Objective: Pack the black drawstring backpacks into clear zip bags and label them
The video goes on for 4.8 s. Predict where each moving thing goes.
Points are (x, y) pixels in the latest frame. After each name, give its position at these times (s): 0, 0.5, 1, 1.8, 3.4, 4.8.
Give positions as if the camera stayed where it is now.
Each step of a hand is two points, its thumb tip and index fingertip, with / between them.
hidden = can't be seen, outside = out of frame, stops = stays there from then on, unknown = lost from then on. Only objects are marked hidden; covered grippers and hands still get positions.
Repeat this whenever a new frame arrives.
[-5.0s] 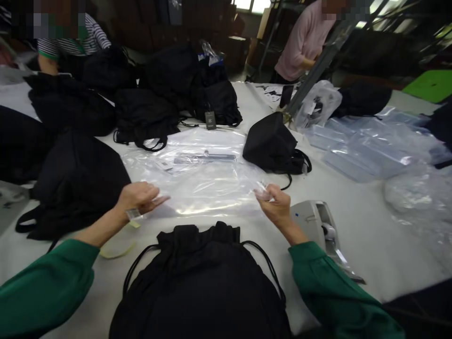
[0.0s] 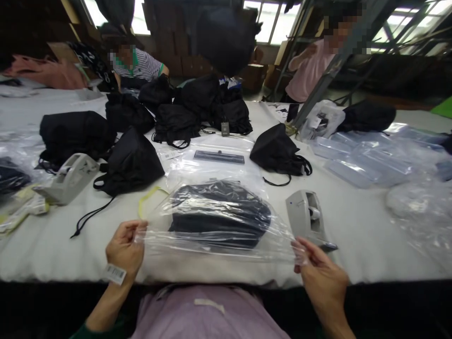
black drawstring backpack: (219, 217) (216, 222) (219, 216) (221, 210) (219, 206) (219, 192)
clear zip bag: (219, 224) (216, 232) (219, 225) (219, 218) (216, 226) (220, 187)
left hand: (145, 225)/(141, 227) (184, 283)/(182, 275) (186, 262)/(186, 266) (180, 252)/(176, 255) (206, 156)/(208, 155) (229, 158)/(226, 163)
right hand: (294, 242)/(296, 237) (224, 275)/(216, 269) (216, 244)/(212, 239) (210, 240)/(210, 243) (246, 231)/(256, 216) (227, 199)/(220, 195)

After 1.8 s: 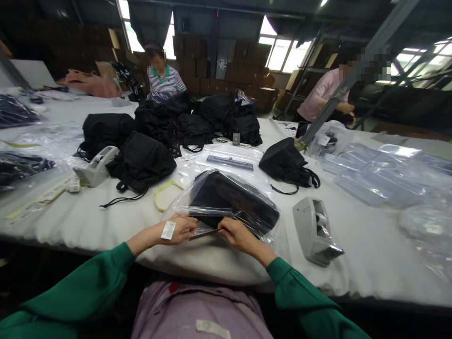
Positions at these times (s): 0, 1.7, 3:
black drawstring backpack: (232, 204) (231, 200) (231, 189)
clear zip bag: (230, 210) (227, 215) (232, 184)
left hand: (193, 236)/(189, 238) (226, 150)/(227, 152) (241, 162)/(237, 167)
right hand: (220, 230)/(220, 232) (255, 224)/(265, 210) (238, 194)/(233, 189)

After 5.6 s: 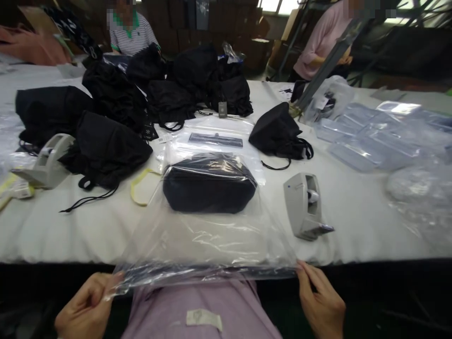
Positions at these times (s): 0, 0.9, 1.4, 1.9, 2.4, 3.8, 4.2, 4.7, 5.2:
clear zip bag: (208, 215) (203, 218) (205, 219) (205, 220) (207, 211) (206, 211) (206, 212) (207, 212) (209, 198)
right hand: (297, 268)/(295, 259) (304, 289)/(299, 283) (299, 287)/(301, 258) (221, 237)/(209, 231) (232, 223)/(223, 214) (269, 263)/(258, 258) (271, 269)/(258, 266) (275, 247)/(261, 239) (279, 214)/(270, 213)

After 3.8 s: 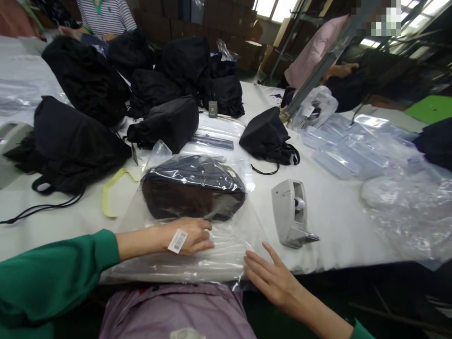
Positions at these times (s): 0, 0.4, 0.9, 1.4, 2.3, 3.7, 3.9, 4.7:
clear zip bag: (192, 217) (193, 219) (193, 219) (196, 203) (196, 191) (193, 224) stops
left hand: (211, 246)/(210, 240) (222, 243)/(230, 239) (183, 231)/(193, 221) (112, 251)/(133, 249) (108, 179)/(106, 181) unknown
right hand: (256, 276)/(245, 271) (258, 283)/(245, 280) (264, 261)/(250, 253) (269, 224)/(260, 223) (265, 195)/(260, 197) (273, 259)/(269, 269) (256, 247)/(244, 239) (282, 241)/(259, 238)

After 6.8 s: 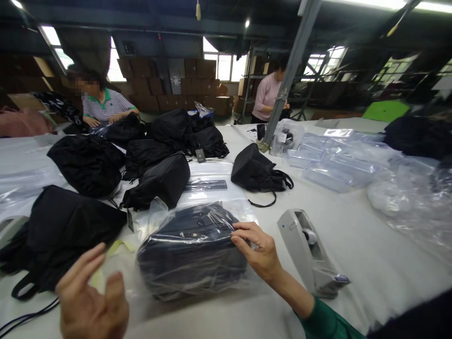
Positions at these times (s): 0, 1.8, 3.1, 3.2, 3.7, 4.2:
black drawstring backpack: (192, 252) hidden (181, 241) (182, 239) (186, 233) (193, 230)
clear zip bag: (192, 256) hidden (179, 249) (180, 247) (186, 237) (190, 235)
piece of clear tape: hidden (347, 309) (213, 235) (214, 233) (217, 223) hidden
right hand: (234, 236)/(230, 236) (351, 310)/(345, 321) (224, 244)/(232, 244) (225, 242)/(231, 241) (225, 232)/(218, 217) (220, 255)/(209, 231)

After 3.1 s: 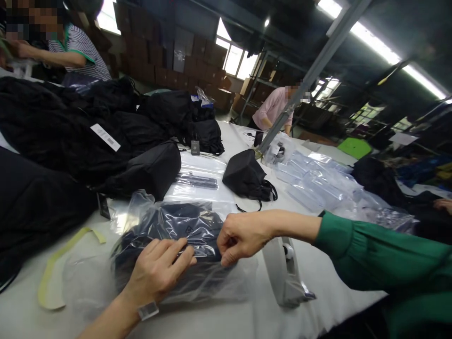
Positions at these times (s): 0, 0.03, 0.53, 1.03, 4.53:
black drawstring backpack: (173, 250) (174, 248) (176, 236) (184, 232) (175, 258)
clear zip bag: (169, 259) (171, 256) (176, 240) (180, 238) (178, 263)
piece of clear tape: (214, 250) (213, 247) (211, 230) hidden hidden
left hand: (192, 256)/(193, 249) (192, 256)/(193, 249) (192, 255)/(194, 248) (179, 254)/(180, 234) (145, 250)/(146, 242)
right hand: (225, 263)/(234, 265) (225, 260)/(233, 261) (219, 242)/(212, 223) (209, 264)/(201, 236) outside

